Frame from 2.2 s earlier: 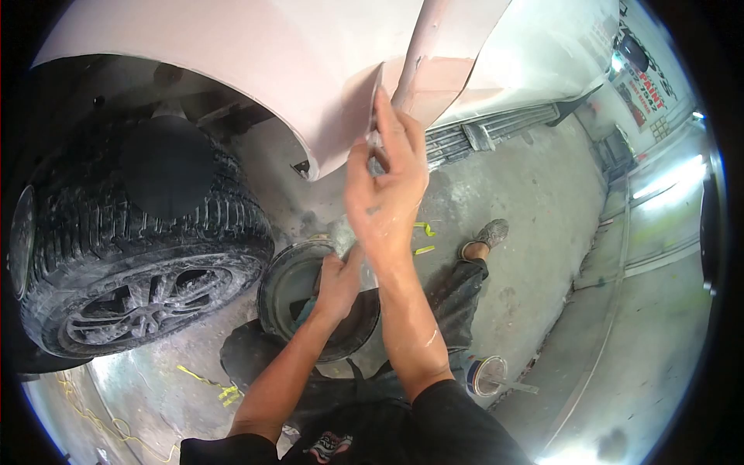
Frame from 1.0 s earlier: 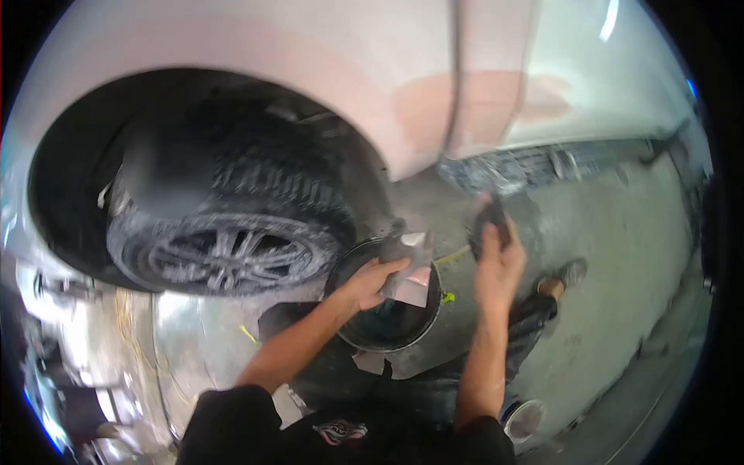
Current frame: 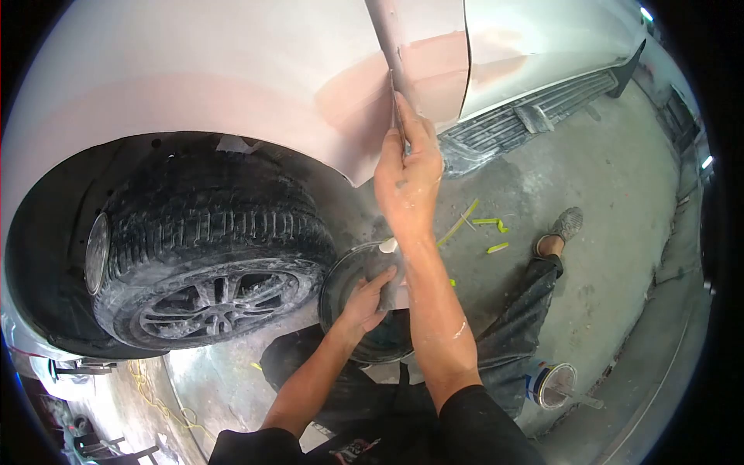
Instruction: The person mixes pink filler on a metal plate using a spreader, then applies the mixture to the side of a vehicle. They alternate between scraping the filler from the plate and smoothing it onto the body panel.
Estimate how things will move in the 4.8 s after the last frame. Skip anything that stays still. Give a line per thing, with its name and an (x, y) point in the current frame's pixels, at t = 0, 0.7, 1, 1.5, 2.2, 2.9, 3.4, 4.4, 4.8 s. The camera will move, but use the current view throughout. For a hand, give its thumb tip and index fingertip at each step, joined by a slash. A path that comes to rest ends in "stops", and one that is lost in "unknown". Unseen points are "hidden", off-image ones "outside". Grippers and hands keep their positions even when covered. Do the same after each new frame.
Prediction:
metal plate with pink and white filler blobs: (388, 276) (406, 278) (375, 255) (392, 259) (405, 257) (399, 264) (404, 254) (402, 254) (394, 253)
flat metal spreader: (396, 114) (348, 189) (420, 266) (495, 190) (446, 153) (427, 125) (448, 62) (425, 99) (466, 175)
left hand: (393, 270)/(400, 266) (388, 272)/(392, 258) (369, 258)/(373, 247) (386, 257)/(392, 252) (404, 252)/(409, 251) (399, 257)/(402, 250) (399, 252)/(405, 248) (397, 251)/(403, 247) (390, 252)/(396, 248)
right hand: (397, 135)/(399, 100) (361, 214)/(350, 160) (456, 279)/(426, 250) (504, 200)/(500, 181) (460, 163)/(452, 145) (440, 155)/(438, 128) (461, 60)/(455, 54) (434, 88)/(426, 81) (480, 175)/(474, 161)

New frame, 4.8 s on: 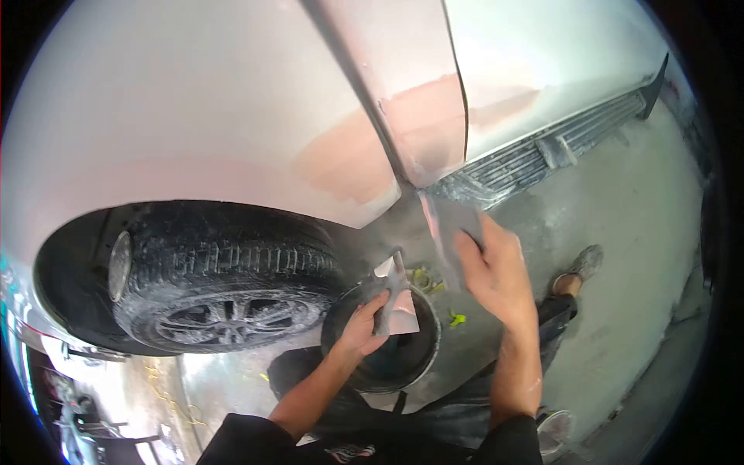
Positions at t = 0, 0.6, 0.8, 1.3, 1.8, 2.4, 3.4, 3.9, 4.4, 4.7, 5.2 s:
metal plate with pink and white filler blobs: (391, 295) (409, 342) (415, 345) (416, 323) (366, 308) (384, 311) (391, 333) (365, 308) (335, 331) (328, 346) (367, 309)
flat metal spreader: (451, 236) (501, 348) (502, 354) (484, 361) (452, 363) (426, 358) (441, 339) (425, 360) (465, 340) (436, 402) (449, 355)
left hand: (386, 295)/(394, 290) (406, 333)/(412, 334) (411, 336)/(419, 339) (411, 317)/(420, 313) (361, 308)/(372, 291) (376, 316)/(391, 323) (383, 324)/(402, 324) (356, 305)/(378, 308) (321, 312)/(339, 323) (324, 330)/(331, 355) (360, 311)/(376, 312)
right hand: (465, 237)/(461, 220) (515, 332)/(500, 330) (513, 337)/(497, 334) (499, 333)/(481, 326) (449, 336)/(449, 326) (426, 386)/(406, 367) (457, 376)/(432, 355) (441, 388)/(416, 376) (471, 362)/(458, 333) (456, 391)/(452, 366) (447, 382)/(427, 355)

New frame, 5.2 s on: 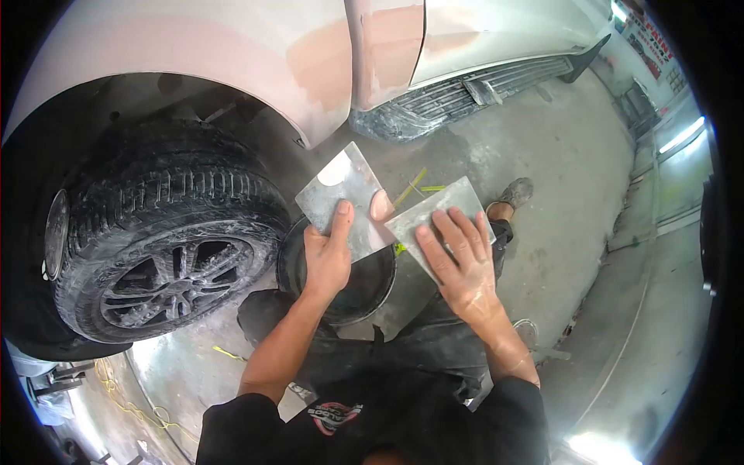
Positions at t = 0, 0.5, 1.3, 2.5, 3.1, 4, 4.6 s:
metal plate with pink and white filler blobs: (346, 202) (318, 192) (357, 206) (363, 208) stops
flat metal spreader: (439, 229) (440, 167) (415, 0) (422, 8) (411, 11) outside (409, 28)
left hand: (341, 204)/(355, 206) (313, 194)/(322, 191) (348, 200)/(354, 195) (355, 202)/(363, 203) (357, 207)/(363, 205) (352, 200)/(362, 201) (356, 202)/(362, 198)
right hand: (440, 262)/(422, 229) (440, 204)/(419, 172) (413, 18)/outside (416, 29)/outside (401, 26)/outside (411, 13)/outside (388, 40)/(371, 19)

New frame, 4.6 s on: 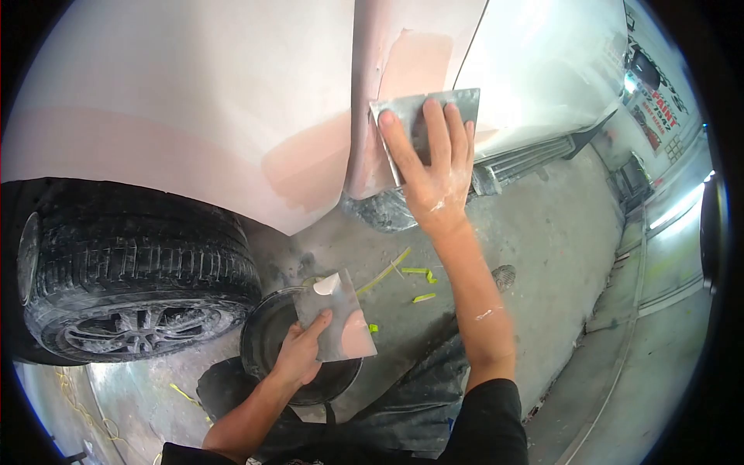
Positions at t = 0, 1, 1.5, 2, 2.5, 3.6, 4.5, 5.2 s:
metal plate with pink and white filler blobs: (335, 319) (292, 303) (302, 313) (319, 307) (324, 306) (327, 309) stops
flat metal spreader: (425, 134) (413, 333) (373, 333) (474, 143) (480, 89) (478, 113) (483, 85) (434, 152)
left hand: (328, 313)/(336, 307) (274, 319)/(287, 311) (294, 325)/(312, 339) (304, 309)/(309, 306) (312, 308)/(321, 306) (315, 311)/(323, 307) stops
right hand: (398, 141)/(382, 116) (412, 359)/(392, 334) (372, 367)/(345, 345) (455, 177)/(466, 132) (462, 116)/(468, 70) (466, 138)/(468, 95) (469, 110)/(467, 69) (425, 175)/(410, 145)

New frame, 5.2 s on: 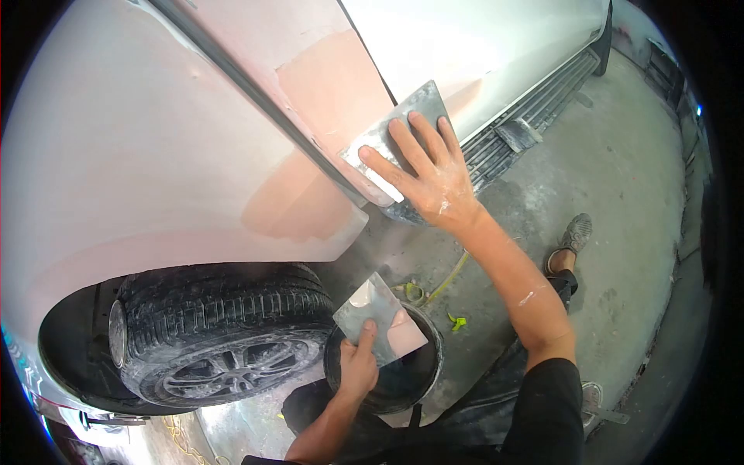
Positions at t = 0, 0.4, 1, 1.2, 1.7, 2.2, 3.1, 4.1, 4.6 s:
metal plate with pink and white filler blobs: (379, 321) (358, 314) (335, 323) (341, 322) (358, 321) (362, 320) (368, 321) (373, 325) (374, 323)
flat metal spreader: (399, 142) (443, 237) (418, 327) (404, 331) (372, 112) (347, 89) (382, 117) (378, 135) (403, 162)
left hand: (367, 324)/(377, 319) (345, 318)/(355, 304) (329, 335)/(342, 329) (334, 336)/(346, 331) (352, 328)/(365, 336) (356, 328)/(367, 343) (359, 326)/(372, 344) (367, 330)/(377, 341) (367, 326)/(381, 330)
right hand: (406, 167)/(366, 150) (449, 260)/(419, 219) (423, 352)/(391, 333) (411, 364)/(376, 348) (381, 138)/(329, 115) (350, 107)/(294, 91) (388, 139)/(340, 114) (390, 152)/(335, 140) (407, 180)/(363, 161)

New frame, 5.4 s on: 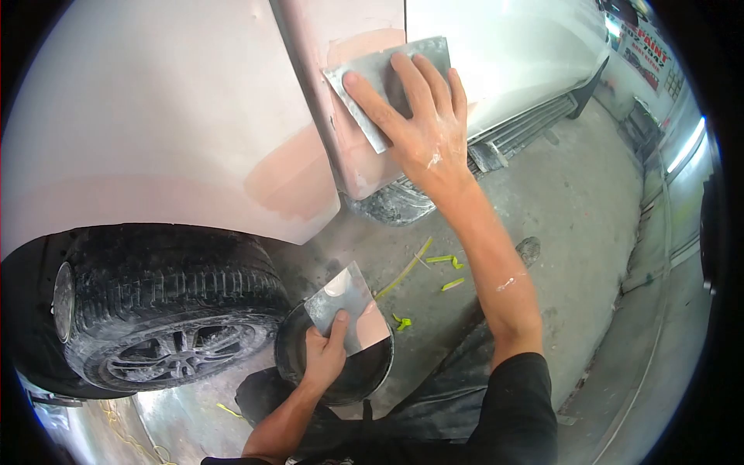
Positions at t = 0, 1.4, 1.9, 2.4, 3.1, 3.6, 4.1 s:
metal plate with pink and white filler blobs: (348, 310) (333, 320) (332, 326) (329, 326) (341, 323) (359, 335) (361, 329)
flat metal spreader: (389, 91) (429, 311) (428, 289) (441, 240) (431, 328) (452, 338) (491, 285)
left hand: (342, 314)/(351, 322) (326, 319)/(335, 309) (324, 322)/(341, 324) (321, 321)/(340, 325) (334, 321)/(341, 309) (354, 328)/(363, 329) (357, 324)/(361, 320)
right hand: (386, 110)/(350, 82) (440, 326)/(422, 303) (440, 301)/(420, 279) (458, 270)/(437, 233) (438, 338)/(429, 320) (460, 343)/(461, 330) (488, 297)/(493, 275)

